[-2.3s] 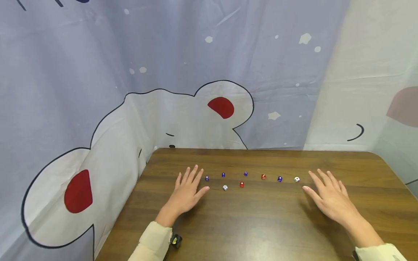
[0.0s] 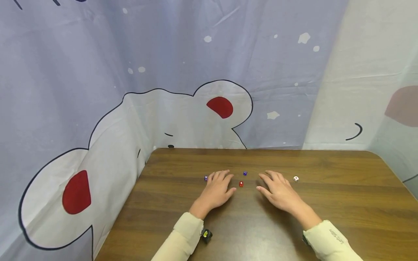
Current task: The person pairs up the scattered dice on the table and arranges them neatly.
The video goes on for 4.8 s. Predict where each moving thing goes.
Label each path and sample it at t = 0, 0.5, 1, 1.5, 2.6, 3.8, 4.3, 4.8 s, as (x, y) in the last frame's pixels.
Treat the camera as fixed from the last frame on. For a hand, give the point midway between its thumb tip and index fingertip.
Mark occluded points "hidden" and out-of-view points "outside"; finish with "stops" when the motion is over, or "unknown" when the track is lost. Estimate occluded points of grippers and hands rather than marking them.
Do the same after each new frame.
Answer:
red die: (241, 184) (241, 184) (241, 184) (242, 185) (244, 190) (241, 209) (240, 216) (240, 221)
left hand: (232, 180) (235, 182) (236, 183) (237, 183) (240, 189) (237, 207) (236, 213) (236, 219)
right hand: (255, 179) (248, 182) (243, 183) (241, 184) (243, 189) (240, 208) (238, 214) (239, 220)

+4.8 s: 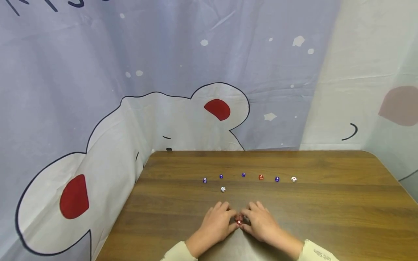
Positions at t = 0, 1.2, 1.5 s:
left hand: (235, 221) (236, 229) (236, 230)
right hand: (238, 221) (253, 194) (258, 181)

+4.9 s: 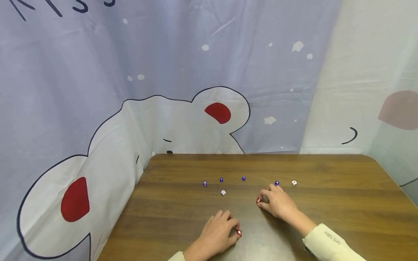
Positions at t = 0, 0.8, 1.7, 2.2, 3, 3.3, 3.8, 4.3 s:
red die: (239, 233) (241, 232) (245, 234) (247, 235) stops
red die: (259, 201) (258, 212) (259, 226) (258, 232) (255, 236) stops
left hand: (236, 232) (238, 233) (241, 234) (243, 235) (244, 237) (246, 236) (246, 237) (236, 226)
right hand: (257, 202) (256, 213) (257, 226) (256, 232) (253, 236) stops

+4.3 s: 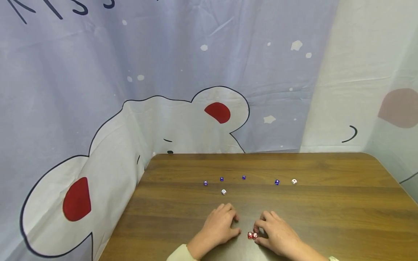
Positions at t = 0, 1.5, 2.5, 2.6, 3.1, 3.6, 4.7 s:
white die: (223, 192) (223, 192) (224, 191) (225, 192) (228, 194) (230, 197) (237, 203)
left hand: (236, 224) (222, 192) (221, 192) (222, 192) (224, 194) (227, 198) (233, 202)
right hand: (252, 236) (253, 236) (252, 236) (252, 236) (253, 236) (254, 236) (259, 220)

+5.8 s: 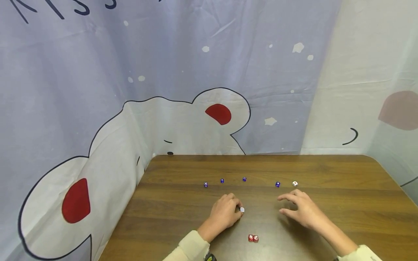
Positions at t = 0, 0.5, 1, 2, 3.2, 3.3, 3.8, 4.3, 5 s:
white die: (242, 210) (245, 212) (246, 214) (249, 217) stops
white die: (295, 183) (295, 183) (295, 183) (295, 183) (295, 184) (295, 184) (294, 188) (292, 193) (289, 198)
left hand: (238, 210) (241, 212) (243, 214) (246, 217) stops
right hand: (275, 203) (283, 196) (289, 190) (292, 183) (291, 185) (291, 185) (291, 189) (288, 194) (285, 199)

